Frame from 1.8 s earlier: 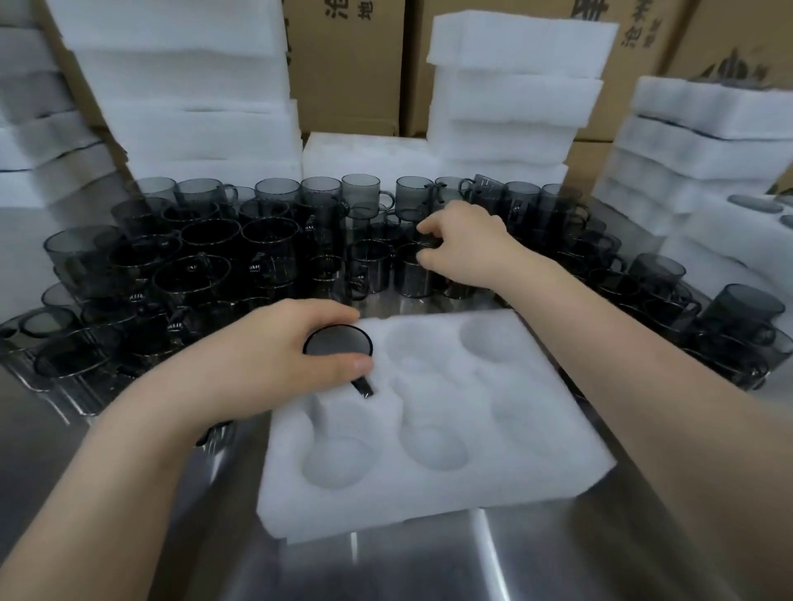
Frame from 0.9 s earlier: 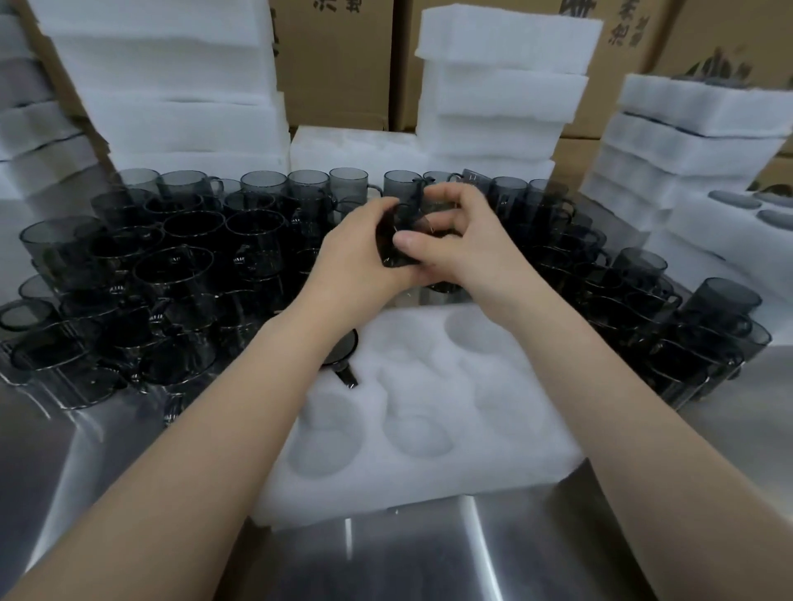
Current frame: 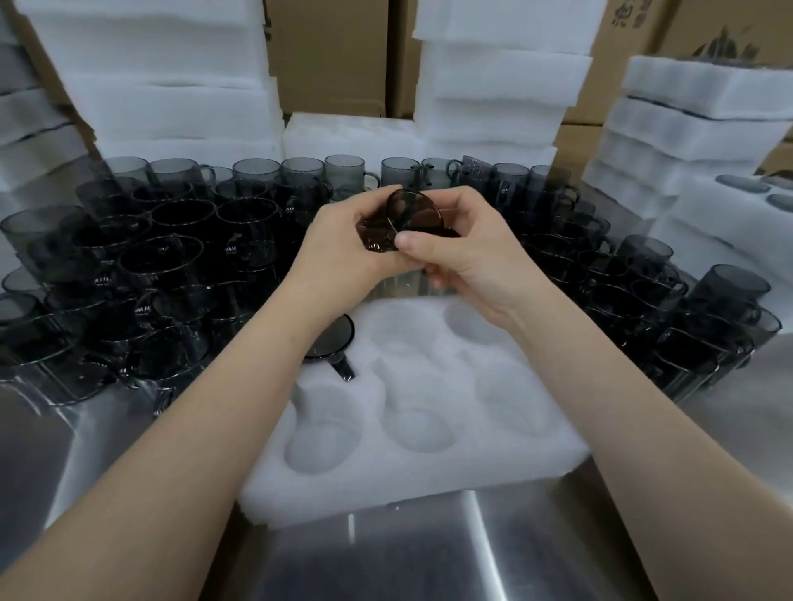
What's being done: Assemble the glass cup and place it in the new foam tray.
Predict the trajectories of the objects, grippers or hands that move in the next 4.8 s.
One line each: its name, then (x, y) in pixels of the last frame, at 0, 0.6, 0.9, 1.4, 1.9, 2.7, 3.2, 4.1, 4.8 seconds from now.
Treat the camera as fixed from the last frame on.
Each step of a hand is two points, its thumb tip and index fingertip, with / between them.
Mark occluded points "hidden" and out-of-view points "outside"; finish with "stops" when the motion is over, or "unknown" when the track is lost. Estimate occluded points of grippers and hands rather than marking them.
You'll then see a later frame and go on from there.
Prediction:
smoky glass cup with handle: (404, 222) (411, 215) (408, 199) (416, 241) (403, 224) (392, 196) (377, 201) (421, 216) (424, 221)
left hand: (427, 258)/(420, 205) (438, 249)/(416, 186) (431, 226)/(392, 183) (435, 287)/(424, 216) (424, 255)/(409, 205) (425, 227)/(383, 191) (376, 167)/(383, 210) (407, 202)/(396, 154) (432, 267)/(428, 180)
right hand: (396, 239)/(418, 207) (445, 196)/(418, 188) (447, 181)/(399, 192) (422, 192)/(446, 209) (413, 222)/(418, 187) (430, 181)/(415, 231) (418, 206)/(398, 221) (441, 171)/(396, 189) (452, 174)/(400, 189)

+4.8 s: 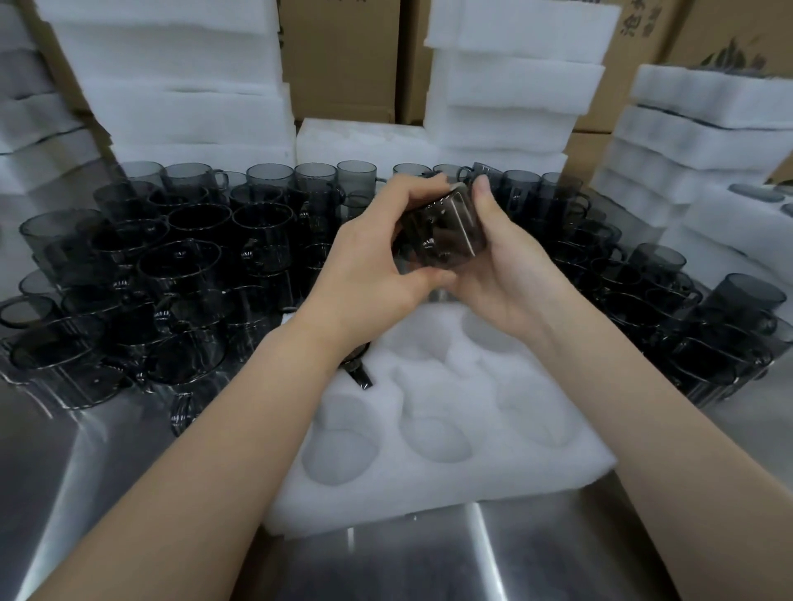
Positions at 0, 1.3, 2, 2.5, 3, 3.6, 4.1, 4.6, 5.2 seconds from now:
smoky glass cup with handle: (441, 228) (442, 241) (451, 253) (430, 234) (420, 220) (432, 233) (421, 308) (411, 331) (418, 335)
left hand: (450, 274)/(447, 188) (465, 277)/(443, 175) (472, 299)/(480, 188) (455, 281)/(429, 201) (437, 265)/(416, 187) (410, 258)/(416, 195) (364, 242)/(381, 232) (359, 255)/(385, 247) (360, 254)/(384, 250)
right hand: (470, 181)/(415, 196) (458, 196)/(416, 206) (458, 206)/(443, 185) (449, 205)/(425, 189) (473, 186)/(416, 197) (438, 211)/(414, 200) (414, 323)/(378, 279) (389, 347)/(357, 287) (445, 248)/(448, 219)

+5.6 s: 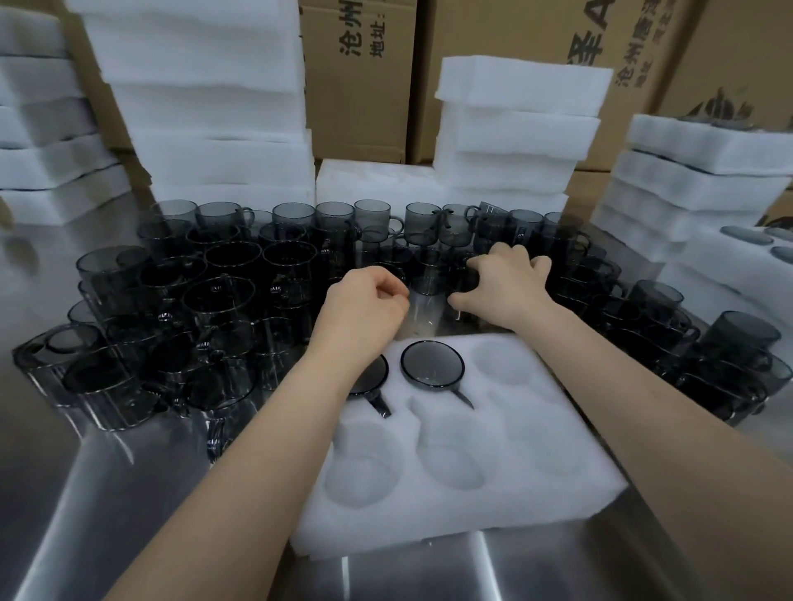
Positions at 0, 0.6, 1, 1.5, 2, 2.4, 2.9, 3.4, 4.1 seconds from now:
smoky glass cup with handle: (472, 291) (420, 275) (441, 292) (424, 279) (411, 259) (399, 259) (414, 268) (434, 269) (448, 271)
left hand: (396, 299)/(413, 295) (448, 312)/(432, 245) (466, 331)/(453, 260) (459, 320)/(438, 262) (445, 286)/(419, 240) (420, 225)/(416, 254) (442, 251)/(427, 256) (431, 264)/(410, 227) (466, 305)/(460, 239)
right hand: (450, 296)/(470, 280) (421, 290)/(411, 244) (435, 246)/(452, 276) (420, 300)/(421, 265) (442, 241)/(441, 294) (446, 254)/(432, 275) (461, 229)/(469, 290) (456, 245)/(433, 230) (471, 228)/(439, 235)

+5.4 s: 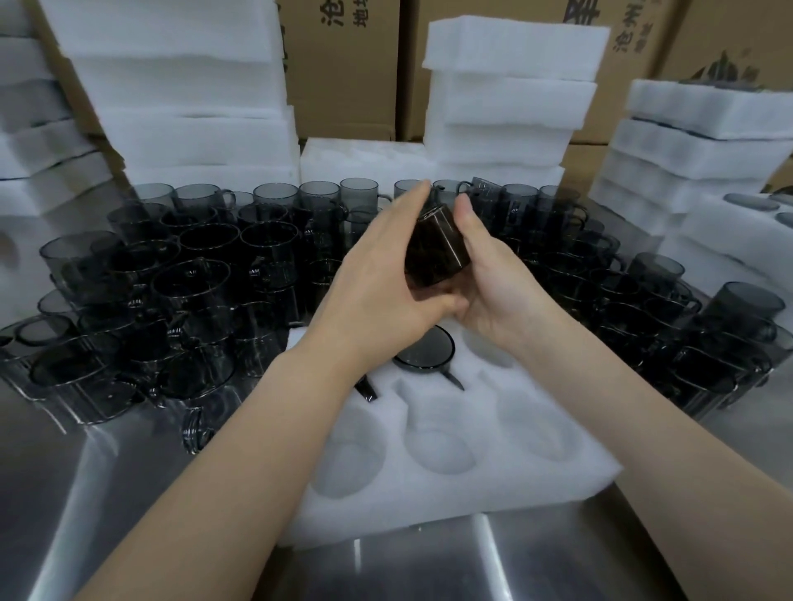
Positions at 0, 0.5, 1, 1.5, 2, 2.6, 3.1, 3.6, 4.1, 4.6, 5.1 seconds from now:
smoky glass cup with handle: (435, 247) (440, 251) (437, 251) (416, 231) (440, 251) (418, 249) (416, 241) (407, 241) (421, 242) (414, 233) (427, 248)
left hand: (455, 295)/(421, 180) (438, 296)/(457, 190) (458, 285)/(443, 200) (426, 262)/(410, 191) (447, 291)/(428, 202) (437, 290)/(428, 188) (430, 275)/(421, 197) (442, 255)/(423, 184) (450, 289)/(394, 191) (438, 271)/(396, 192) (441, 287)/(412, 198)
right hand: (454, 195)/(402, 227) (463, 195)/(392, 221) (455, 197)/(417, 215) (461, 199)/(436, 216) (420, 241)/(416, 224) (418, 249)/(397, 221) (431, 250)/(395, 217) (432, 222)/(396, 211) (413, 249)/(418, 202) (445, 216)/(415, 206) (440, 209)/(447, 231)

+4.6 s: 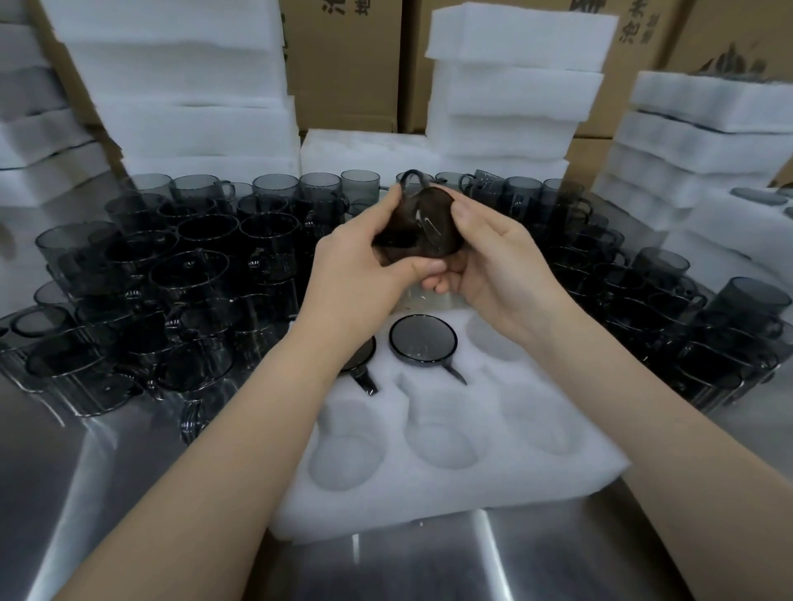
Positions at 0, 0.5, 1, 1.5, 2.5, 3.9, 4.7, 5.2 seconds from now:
smoky glass cup with handle: (418, 224) (431, 239) (430, 239) (472, 277) (496, 335) stops
smoky glass cup with handle: hidden hidden hidden hidden hidden (388, 231) (408, 232) (403, 238)
left hand: (441, 264)/(399, 182) (444, 279)/(415, 189) (453, 272)/(441, 180) (477, 278)/(451, 167) (414, 228)/(434, 252) (419, 255)/(391, 205) (432, 271)/(408, 206) (436, 266)/(414, 216)
right hand: (449, 207)/(419, 197) (444, 200)/(451, 222) (464, 197)/(444, 217) (455, 278)/(441, 223) (428, 298)/(438, 304) (381, 242)/(394, 186) (421, 211)/(406, 202) (394, 240)/(411, 213)

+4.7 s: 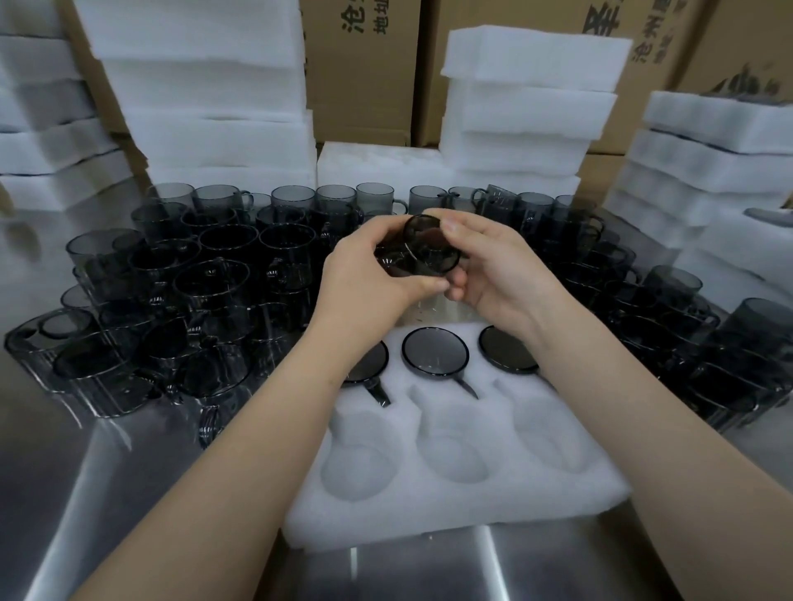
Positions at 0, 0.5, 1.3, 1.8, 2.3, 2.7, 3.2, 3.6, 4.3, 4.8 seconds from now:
smoky glass cup with handle: (423, 247) (418, 253) (420, 243) (429, 236) (441, 251) (410, 224) (395, 222) (409, 230) (429, 230) (438, 241)
left hand: (445, 285)/(423, 221) (450, 281)/(429, 232) (436, 278)/(410, 197) (443, 270)/(433, 209) (457, 289)/(431, 236) (430, 254)/(402, 210) (391, 199)/(395, 229) (433, 233)/(403, 229) (420, 230)/(400, 184) (455, 283)/(442, 204)
right hand: (436, 226)/(422, 217) (409, 254)/(426, 228) (438, 231)/(440, 205) (456, 212)/(433, 207) (441, 214)/(444, 231) (438, 205)/(440, 261) (432, 228)/(413, 232) (454, 192)/(460, 251) (442, 199)/(410, 203) (463, 195)/(422, 206)

